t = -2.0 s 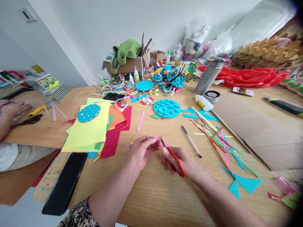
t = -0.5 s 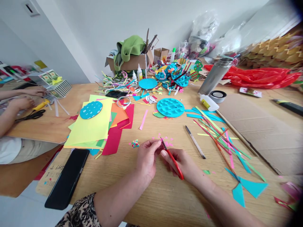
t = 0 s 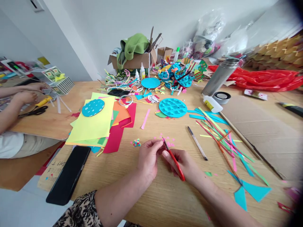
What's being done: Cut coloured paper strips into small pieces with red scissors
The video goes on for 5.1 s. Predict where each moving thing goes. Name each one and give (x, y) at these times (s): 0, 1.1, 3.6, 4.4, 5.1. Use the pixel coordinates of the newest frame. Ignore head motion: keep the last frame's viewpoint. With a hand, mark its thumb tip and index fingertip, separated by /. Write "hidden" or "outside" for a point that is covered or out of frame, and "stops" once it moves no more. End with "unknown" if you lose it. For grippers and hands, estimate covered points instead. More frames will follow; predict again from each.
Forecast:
red-handled scissors: (174, 160) (172, 161) (301, 215) outside (250, 174)
left hand: (164, 142)/(163, 143) (165, 142)/(163, 144) (170, 145)/(171, 133) (177, 162)/(182, 148) (172, 150)/(173, 139)
right hand: (161, 153)/(169, 166) (159, 153)/(169, 166) (282, 200)/(283, 198) (288, 204)/(285, 204) (262, 172)/(257, 172)

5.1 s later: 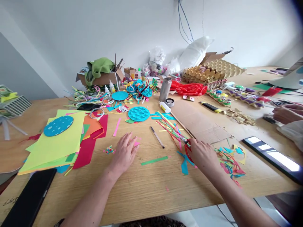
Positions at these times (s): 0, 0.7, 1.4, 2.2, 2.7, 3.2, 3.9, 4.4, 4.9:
red-handled scissors: (188, 149) (190, 148) (198, 146) (192, 142) (188, 139) (181, 135) (176, 137) (180, 135) (179, 134)
left hand: (138, 146)/(139, 138) (146, 155)/(149, 153) (144, 154)/(147, 153) (141, 150)/(144, 151) (142, 150)/(145, 151) (142, 151)/(145, 151) (142, 151)/(145, 156) stops

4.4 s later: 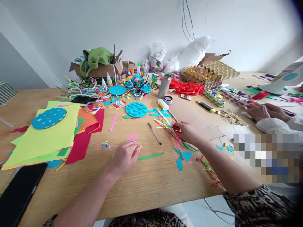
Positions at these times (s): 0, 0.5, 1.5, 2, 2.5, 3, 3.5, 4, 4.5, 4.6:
red-handled scissors: (177, 132) (176, 132) (198, 124) (192, 118) (143, 151) (172, 149) (161, 138) (149, 137) (155, 138) (153, 140)
green paper strip: hidden hidden (186, 129) (177, 111) (124, 134) (143, 143) (136, 138) (123, 138) (132, 148) (130, 152)
left hand: (140, 147)/(142, 151) (140, 147)/(142, 151) (140, 147)/(142, 152) (141, 144)/(143, 150) (133, 139)/(131, 145) (137, 143)/(140, 147) (134, 139)/(136, 145) (132, 137)/(133, 140) (117, 126)/(130, 136) (127, 134)/(135, 143)
right hand: (176, 130)/(175, 131) (175, 133)/(172, 133) (190, 127)/(190, 127) (177, 118)/(178, 116) (137, 147)/(140, 153) (158, 150)/(157, 151) (143, 141)/(149, 141) (133, 137)/(139, 137) (139, 138)/(143, 137) (138, 142)/(141, 140)

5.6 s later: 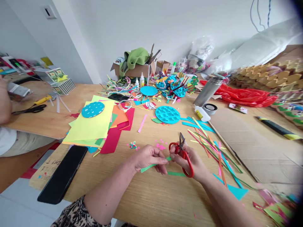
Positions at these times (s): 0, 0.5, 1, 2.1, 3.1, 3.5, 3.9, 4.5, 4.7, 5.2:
red-handled scissors: (182, 155) (188, 153) (224, 171) (208, 191) stops
green paper strip: (155, 165) (162, 163) (188, 175) stops
golden yellow paper sheet: hidden hidden hidden (113, 124) (109, 125) (139, 128) (182, 134) (164, 135) stops
left hand: (170, 161)/(167, 165) (171, 161)/(168, 165) (160, 152)/(157, 153) unknown
right hand: (169, 159)/(172, 154) (175, 153)/(177, 152) (206, 163)/(216, 164) unknown

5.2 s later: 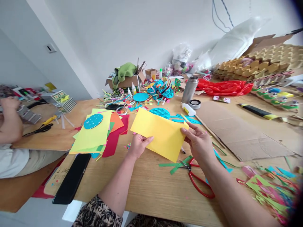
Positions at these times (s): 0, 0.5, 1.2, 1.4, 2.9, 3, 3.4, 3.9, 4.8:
red-handled scissors: (198, 177) (198, 177) (198, 177) (198, 177) (198, 177) (199, 175) (205, 177) (219, 149) (184, 136)
golden yellow paper sheet: (160, 134) (160, 135) (153, 134) (155, 135) (156, 132) (156, 132) (150, 128) (147, 126) (145, 122)
left hand: (155, 138)/(154, 143) (150, 134)/(154, 132) (151, 137)/(149, 129) (152, 138)/(150, 130) (151, 135)/(152, 130) (151, 135)/(152, 130) (149, 132)/(150, 131) (145, 130)/(145, 127) (141, 128)/(141, 124)
right hand: (182, 129)/(185, 123) (183, 128)/(186, 128) (191, 148)/(193, 146) (195, 161)/(192, 159) unknown

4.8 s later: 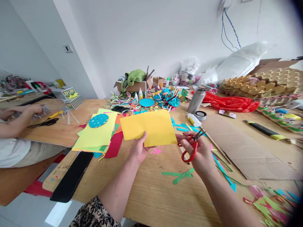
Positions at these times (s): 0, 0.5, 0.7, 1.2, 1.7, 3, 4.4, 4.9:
red-handled scissors: (192, 145) (197, 135) (206, 128) (192, 135) (184, 147) (186, 152) (185, 150) (185, 149)
golden yellow paper sheet: (149, 127) (159, 126) (163, 129) (160, 153) (148, 134) (151, 135) (150, 136) (154, 136)
left hand: (148, 133)/(148, 129) (127, 127)/(144, 123) (119, 128)/(141, 124) (153, 144)/(157, 138) (141, 130)/(139, 123) (143, 130)/(141, 124) (142, 129)/(141, 125) (145, 131)/(144, 126)
right hand: (181, 140)/(185, 135) (185, 130)/(190, 124) (192, 126)/(195, 118) (178, 132)/(174, 124) (172, 139)/(182, 138) (171, 144)/(176, 152) (171, 148)/(174, 149) (173, 147)/(177, 148)

